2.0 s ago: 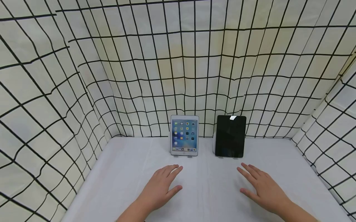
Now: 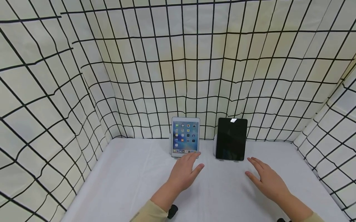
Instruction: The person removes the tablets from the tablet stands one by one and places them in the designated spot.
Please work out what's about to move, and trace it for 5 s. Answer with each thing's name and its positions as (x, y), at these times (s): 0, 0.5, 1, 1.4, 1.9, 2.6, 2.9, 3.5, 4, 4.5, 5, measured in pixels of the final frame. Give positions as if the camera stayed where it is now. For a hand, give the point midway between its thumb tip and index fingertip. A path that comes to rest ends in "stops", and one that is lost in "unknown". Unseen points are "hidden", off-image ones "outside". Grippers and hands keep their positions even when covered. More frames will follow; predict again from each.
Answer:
left hand: (195, 158) (198, 155) (200, 153) (201, 149) (204, 144) (205, 139) (205, 137) (210, 133) stops

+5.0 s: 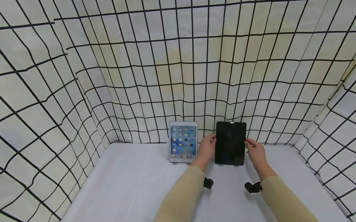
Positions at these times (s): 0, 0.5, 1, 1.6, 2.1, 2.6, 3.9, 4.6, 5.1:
black tablet: (230, 143) (231, 145) (231, 145) (232, 145) (232, 145) (231, 146) (231, 164) (233, 175) (234, 182)
left hand: (208, 136) (209, 138) (210, 139) (209, 139) (209, 140) (208, 140) (207, 156) (208, 167) (209, 173)
right hand: (238, 139) (240, 141) (239, 143) (239, 144) (239, 143) (239, 144) (241, 158) (241, 168) (242, 176)

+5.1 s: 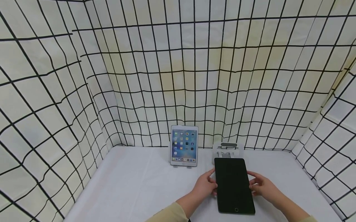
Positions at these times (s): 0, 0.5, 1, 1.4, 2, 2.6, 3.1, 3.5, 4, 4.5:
black tablet: (233, 184) (234, 190) (235, 193) stops
left hand: (209, 175) (210, 181) (210, 185) (210, 187) (211, 188) (211, 188) (211, 188) (212, 188) (212, 187) (208, 187)
right hand: (241, 179) (242, 185) (242, 188) (242, 189) (243, 189) (243, 190) (243, 191) (243, 189) (243, 186) (242, 178)

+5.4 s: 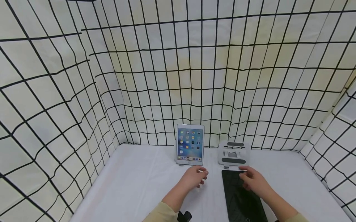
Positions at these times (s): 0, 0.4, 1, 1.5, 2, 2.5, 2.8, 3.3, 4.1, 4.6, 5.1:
left hand: (200, 171) (194, 167) (184, 159) (181, 156) (175, 150) (172, 146) (170, 144) (169, 140) stops
right hand: (231, 170) (225, 167) (217, 161) (212, 159) (206, 156) (201, 151) (199, 149) (199, 145) (197, 141) stops

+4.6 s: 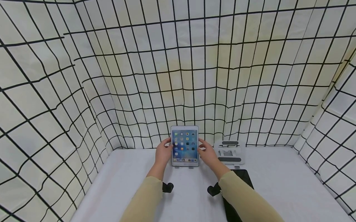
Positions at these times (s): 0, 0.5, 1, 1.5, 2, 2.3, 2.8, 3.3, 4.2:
white tablet with lit screen: (185, 146) (185, 147) (185, 147) (184, 146) (185, 147) (185, 147) (183, 148) (184, 150) (185, 157)
left hand: (165, 140) (165, 141) (165, 143) (164, 143) (164, 143) (164, 143) (162, 144) (162, 146) (163, 153)
right hand: (191, 143) (191, 144) (192, 145) (192, 144) (192, 144) (191, 143) (190, 144) (191, 145) (193, 152)

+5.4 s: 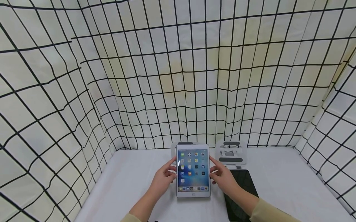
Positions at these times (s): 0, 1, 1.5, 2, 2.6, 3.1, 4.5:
white tablet with lit screen: (193, 170) (191, 180) (190, 187) (190, 192) (189, 193) (186, 193) (184, 193)
left hand: (170, 164) (168, 173) (167, 179) (168, 185) (167, 186) (165, 186) (163, 186)
right hand: (202, 164) (201, 173) (199, 180) (199, 185) (197, 187) (194, 187) (191, 187)

